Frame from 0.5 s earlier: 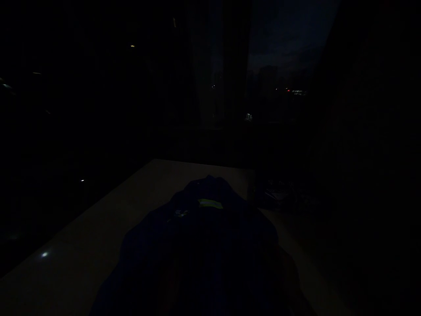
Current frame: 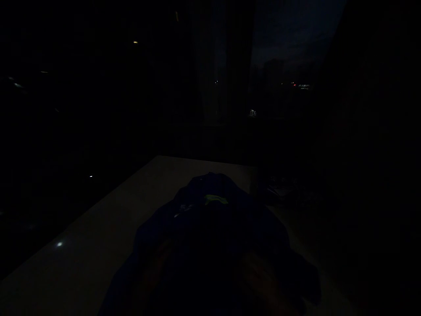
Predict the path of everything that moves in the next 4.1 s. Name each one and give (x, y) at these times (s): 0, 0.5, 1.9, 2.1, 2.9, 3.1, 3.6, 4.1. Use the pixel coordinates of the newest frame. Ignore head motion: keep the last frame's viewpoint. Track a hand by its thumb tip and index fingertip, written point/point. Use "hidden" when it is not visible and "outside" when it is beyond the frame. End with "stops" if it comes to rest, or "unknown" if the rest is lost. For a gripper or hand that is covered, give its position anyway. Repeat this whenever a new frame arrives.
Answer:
blue work jacket with reflective stripe: (207, 246) (209, 249) (210, 237) stops
left hand: (178, 254)/(178, 248) (201, 301)/(200, 285) (205, 287)/(206, 277) (208, 272)/(202, 257) (203, 252)/(206, 244) (200, 255)/(202, 249) (198, 278)/(201, 272) (213, 291)/(219, 280)
right hand: (242, 274)/(239, 270) (230, 301)/(222, 280) (226, 279)/(218, 268) (232, 267)/(228, 262) unknown

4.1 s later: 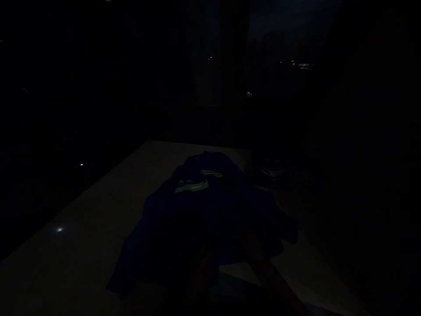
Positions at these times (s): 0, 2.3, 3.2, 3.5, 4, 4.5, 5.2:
right hand: (241, 235)/(238, 230) (253, 212)/(251, 211) (225, 235)/(221, 237) (222, 240)/(217, 234) (223, 241)/(217, 234) (222, 242)/(219, 235) (223, 240)/(218, 241)

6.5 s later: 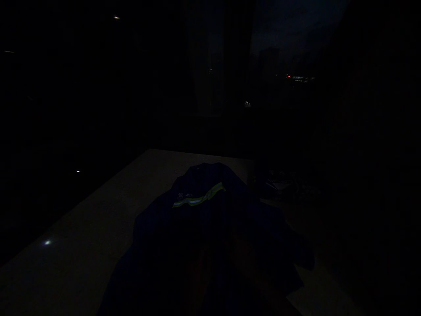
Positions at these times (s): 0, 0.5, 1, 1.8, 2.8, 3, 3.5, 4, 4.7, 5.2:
left hand: (209, 255)/(209, 248) (215, 245)/(219, 235) (203, 245)/(204, 236) unknown
right hand: (225, 240)/(226, 232) (237, 234)/(241, 229) (236, 235)/(234, 236) (238, 234)/(232, 238) (231, 239)/(227, 240) (230, 239)/(225, 242) (233, 240)/(228, 239) (229, 240)/(226, 235) (232, 239)/(227, 235) (224, 241)/(225, 245)

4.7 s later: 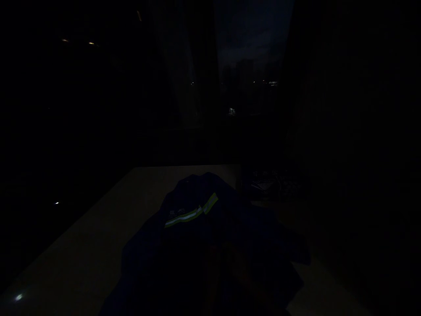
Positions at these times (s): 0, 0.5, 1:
left hand: (220, 253)/(219, 255) (216, 253)/(216, 249) (214, 247)/(214, 248)
right hand: (226, 250)/(223, 246) (219, 255)/(221, 258) (219, 255)/(219, 254)

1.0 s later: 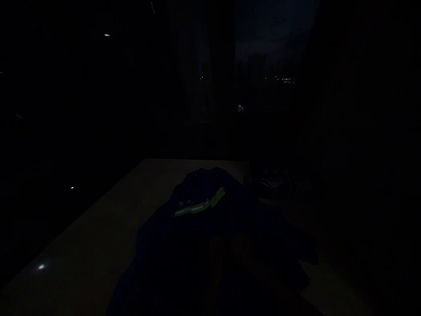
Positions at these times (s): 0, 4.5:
right hand: (225, 246)/(225, 244) (219, 225)/(216, 219)

